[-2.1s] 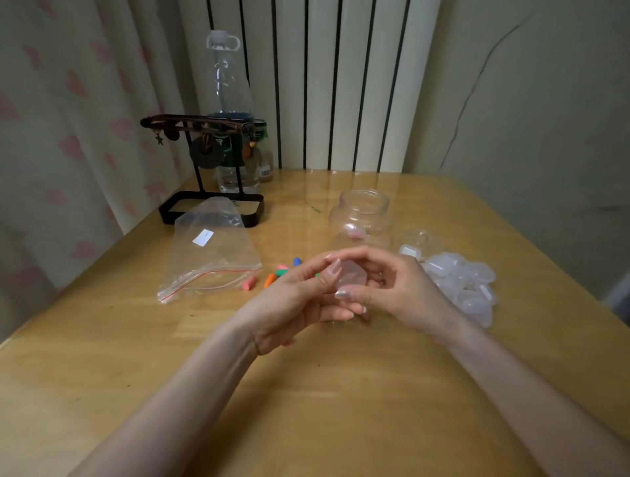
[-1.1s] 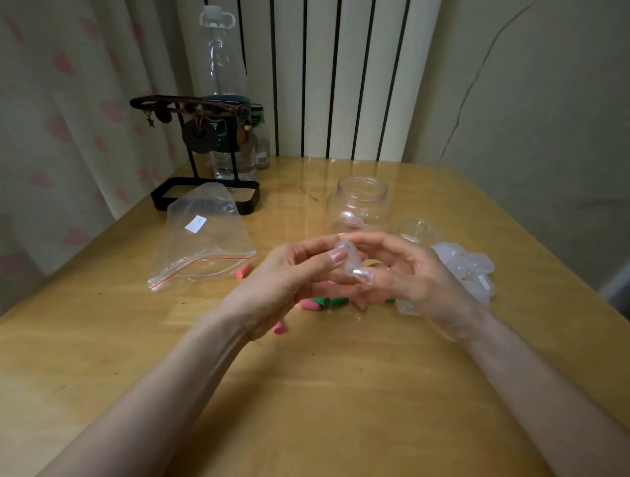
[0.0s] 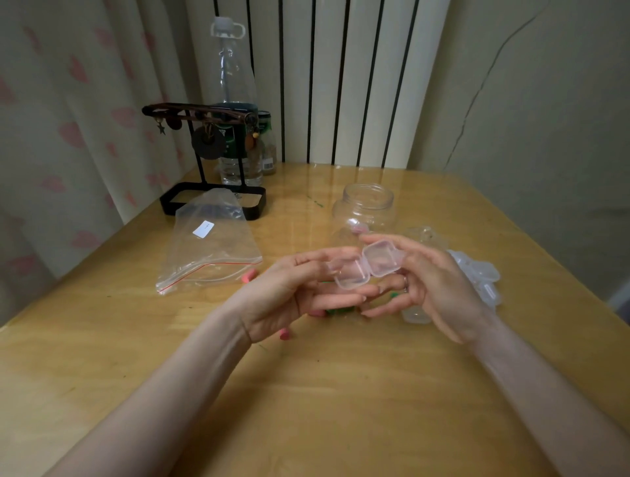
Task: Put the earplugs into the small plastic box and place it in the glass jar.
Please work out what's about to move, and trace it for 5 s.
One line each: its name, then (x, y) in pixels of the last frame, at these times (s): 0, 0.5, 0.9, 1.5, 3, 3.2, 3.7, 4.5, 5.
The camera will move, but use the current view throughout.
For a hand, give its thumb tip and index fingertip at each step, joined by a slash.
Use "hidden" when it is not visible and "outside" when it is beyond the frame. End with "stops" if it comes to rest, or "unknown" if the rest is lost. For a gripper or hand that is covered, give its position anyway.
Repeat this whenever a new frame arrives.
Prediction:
small clear plastic box: (367, 266) (258, 233) (231, 226) (282, 240) (338, 265) (382, 189) (381, 174) (360, 249) (360, 249)
pink foam earplug: (365, 309) (365, 309) (352, 285) (326, 240) (336, 266) (378, 188) (380, 176) (361, 252) (361, 252)
left hand: (350, 271)/(367, 259) (252, 218)/(280, 225) (216, 219)/(259, 220) (275, 233)/(302, 236) (337, 232)/(366, 261) (315, 238)/(332, 250) (227, 220)/(237, 210) (256, 272)/(250, 258) (244, 263)/(237, 253)
right hand: (384, 254)/(360, 244) (355, 286)/(351, 272) (356, 286)/(347, 276) (329, 238)/(333, 228) (346, 267)/(336, 260) (371, 193)/(376, 180) (377, 173)/(377, 163) (401, 256)/(390, 245) (388, 267)/(376, 261)

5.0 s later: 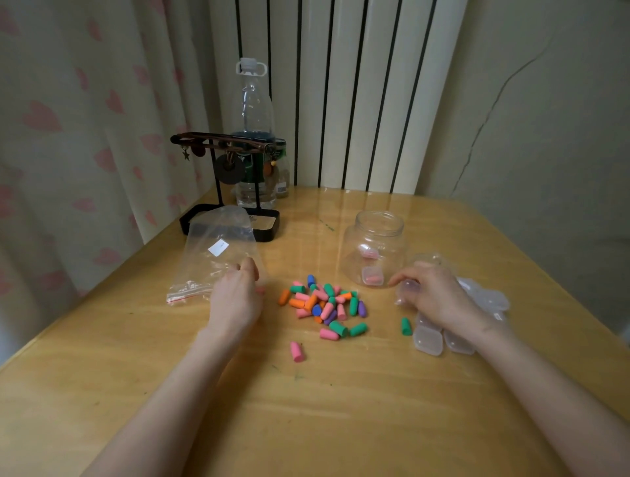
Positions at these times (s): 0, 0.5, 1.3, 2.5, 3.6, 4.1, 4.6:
small clear plastic box: (408, 292) (381, 296) (373, 307) (379, 319) (385, 316) (380, 317) (372, 307)
left hand: (259, 284)/(253, 274) (308, 321)/(297, 304) (372, 301)/(384, 298) (388, 317)/(402, 297) (380, 300)/(409, 305) (388, 312)/(397, 312) (378, 300)/(382, 307)
right hand: (398, 293)/(386, 286) (374, 317)/(368, 285) (375, 311)/(379, 285) (382, 337)/(373, 277) (386, 334)/(368, 298) (381, 329)/(373, 312) (371, 315)/(358, 301)

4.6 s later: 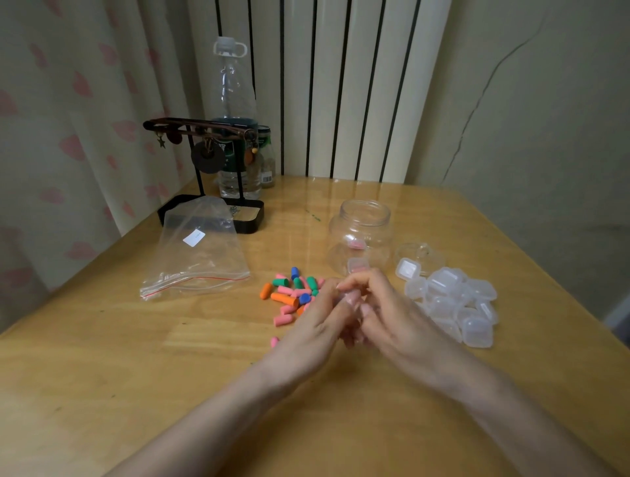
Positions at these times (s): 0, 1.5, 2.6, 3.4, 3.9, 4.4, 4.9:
small clear plastic box: (352, 301) (368, 316) (269, 260) (319, 280) (320, 282) (324, 286) (329, 297)
green foam earplug: hidden hidden (342, 323) (325, 278) (333, 279) (332, 286) (338, 304)
left hand: (360, 293)/(365, 300) (382, 322)/(383, 301) (260, 258)/(288, 257) (311, 275)/(346, 271) (305, 255)/(333, 262) (314, 258)/(335, 265) (327, 264)/(352, 272)
right hand: (352, 309)/(338, 295) (371, 321)/(362, 313) (337, 331)/(334, 316) (316, 286)/(329, 283) (331, 286)/(341, 290) (329, 290)/(341, 297) (345, 297)/(332, 297)

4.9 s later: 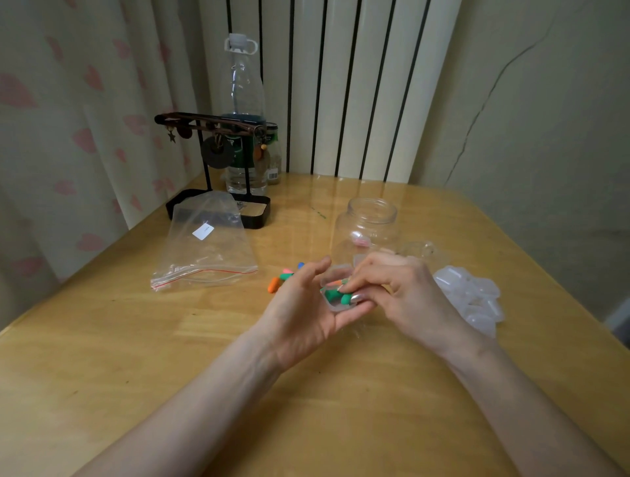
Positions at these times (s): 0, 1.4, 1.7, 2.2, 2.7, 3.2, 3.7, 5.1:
small clear plastic box: (338, 291) (384, 257) stops
small clear plastic box: (415, 264) (415, 264) (418, 257) (372, 282) (361, 279) (361, 284) (363, 285) (387, 287)
green foam earplug: (346, 298) (383, 259) stops
green foam earplug: (333, 294) (386, 255) stops
left hand: (337, 258)/(361, 267) (315, 263)/(327, 262) (323, 271)/(335, 270) (367, 285)/(376, 256) (366, 286)/(375, 268) (380, 297)/(380, 276) (373, 293)/(381, 265) (375, 301)/(391, 273)
right hand: (353, 291)/(341, 290) (417, 239)/(426, 237) (406, 255)/(411, 247) (377, 291)/(361, 283) (359, 304)/(358, 289) (364, 316)/(367, 298) (356, 306)/(349, 300) (376, 311)/(375, 290)

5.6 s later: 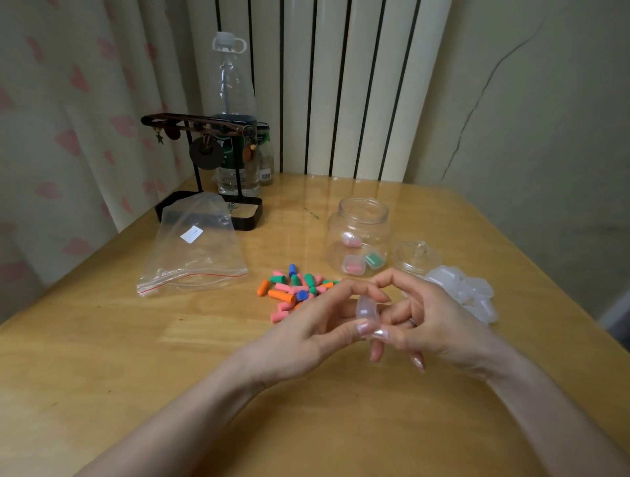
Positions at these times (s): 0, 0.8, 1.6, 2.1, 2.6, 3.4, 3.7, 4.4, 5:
small clear plastic box: (368, 315) (317, 280) (258, 250) (266, 254) (293, 261) (304, 273) (299, 265) (315, 275) (307, 269)
green foam earplug: hidden hidden (333, 281) (329, 266) (322, 245) (301, 273) (302, 272) (318, 275) (309, 269)
green foam earplug: (333, 299) (333, 299) (333, 299) (331, 295) (314, 257) (303, 280) (304, 280) (307, 281) (304, 276)
left hand: (367, 322)/(381, 302) (319, 302)/(336, 303) (250, 230)/(283, 242) (261, 241)/(295, 249) (283, 251)/(309, 251) (294, 254)/(319, 253) (292, 249)/(321, 249) (311, 267)/(334, 262) (299, 246)/(316, 255)
right hand: (363, 337)/(361, 299) (354, 277)/(345, 272) (337, 284)/(341, 282) (336, 289)/(320, 288) (315, 257)/(321, 253) (302, 272)/(320, 263) (301, 276)/(309, 273) (315, 297)/(299, 258) (312, 278)/(308, 268)

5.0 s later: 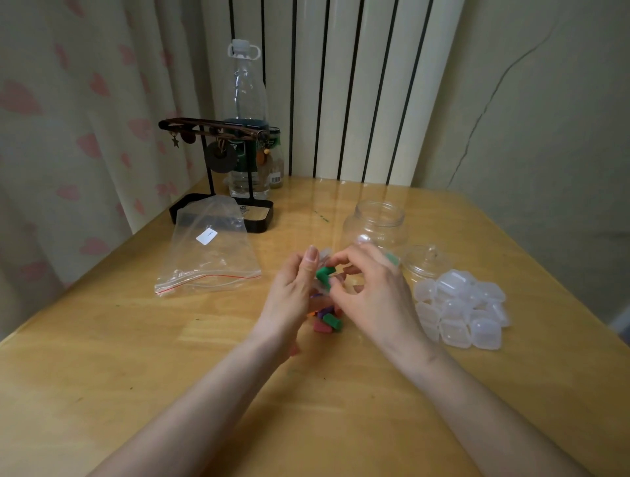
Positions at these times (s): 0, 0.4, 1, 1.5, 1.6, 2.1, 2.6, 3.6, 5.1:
small clear plastic box: (325, 271) (325, 273) (327, 271) (332, 268) (327, 267) (332, 288) (371, 248) stops
small clear plastic box: (424, 290) (424, 290) (424, 290) (424, 290) (424, 290) (424, 290) (424, 290) (362, 284) (369, 295)
green foam earplug: (327, 271) (327, 277) (328, 274) (334, 271) (330, 265) (351, 256) (373, 247) stops
green foam earplug: (323, 278) (325, 282) (323, 279) (328, 274) (325, 273) (346, 262) (369, 250) stops
left hand: (316, 249)/(332, 258) (317, 245)/(331, 251) (318, 246)/(330, 254) (326, 252)/(333, 255) (326, 259)/(327, 252) (336, 287)/(336, 262) (318, 270)/(329, 265) (366, 288)/(374, 267) (375, 303)/(385, 277)
right hand: (328, 280)/(325, 270) (334, 273)/(334, 271) (332, 263)/(338, 270) (326, 274)/(330, 266) (347, 267)/(343, 246) (334, 296)/(327, 277) (436, 211)/(431, 205) (364, 306)/(352, 263) (369, 310)/(369, 302)

